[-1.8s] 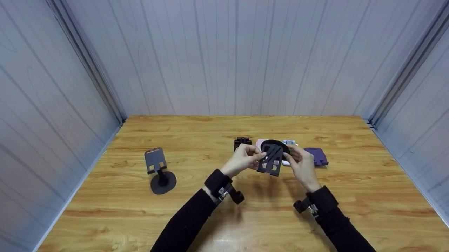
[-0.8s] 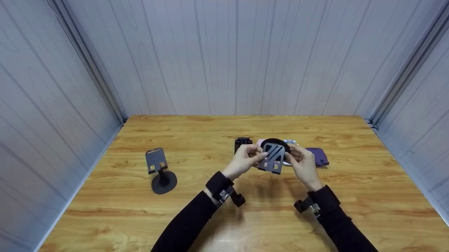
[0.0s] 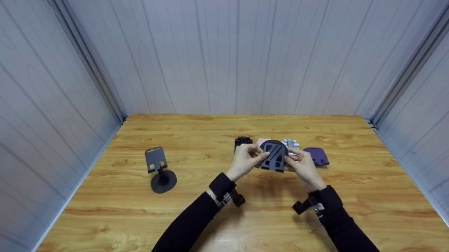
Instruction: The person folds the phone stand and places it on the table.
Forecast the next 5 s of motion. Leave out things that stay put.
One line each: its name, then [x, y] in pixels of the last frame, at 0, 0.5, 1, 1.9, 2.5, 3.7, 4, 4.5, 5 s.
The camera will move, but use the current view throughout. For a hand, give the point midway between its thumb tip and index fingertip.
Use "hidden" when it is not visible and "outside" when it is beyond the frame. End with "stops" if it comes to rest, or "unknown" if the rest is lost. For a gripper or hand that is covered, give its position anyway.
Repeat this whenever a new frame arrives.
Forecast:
dark phone stand with diagonal stripes: [274, 155] [270, 157] [270, 160] [269, 162] [260, 150] [222, 147] stops
left hand: [264, 154] [262, 151] [263, 155] [262, 158] [251, 145] [212, 140] stops
right hand: [280, 152] [278, 152] [276, 155] [272, 159] [275, 149] [269, 154] [268, 155] stops

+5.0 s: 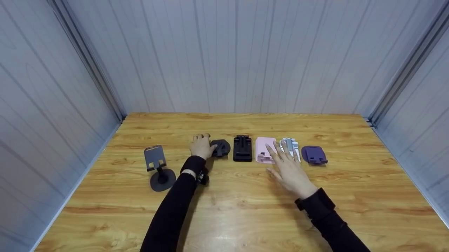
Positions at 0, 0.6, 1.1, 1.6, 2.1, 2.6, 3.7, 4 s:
left hand: [210, 139] [219, 135] [232, 146] [231, 156] [225, 155] [221, 153] [177, 138] [162, 139]

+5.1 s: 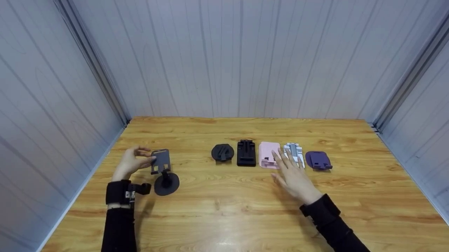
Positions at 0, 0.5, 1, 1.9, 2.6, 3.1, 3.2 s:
gray phone stand with slotted plate: [163, 172] [164, 172] [164, 171] [182, 158] [226, 160] [248, 161] hidden
left hand: [151, 153] [154, 157] [154, 156] [170, 144] [218, 145] [243, 144] unknown

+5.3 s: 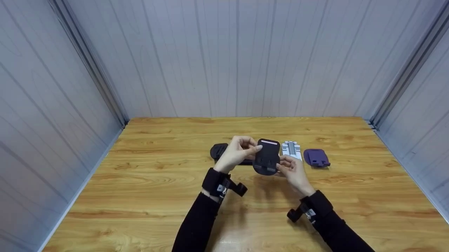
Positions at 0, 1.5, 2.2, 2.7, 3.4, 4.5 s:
gray phone stand with slotted plate: [267, 157] [269, 162] [272, 157] [275, 153] [271, 155] [269, 160]
left hand: [259, 148] [259, 158] [262, 151] [265, 147] [265, 152] [266, 160]
right hand: [272, 163] [283, 152] [284, 149] [283, 150] [278, 154] [274, 157]

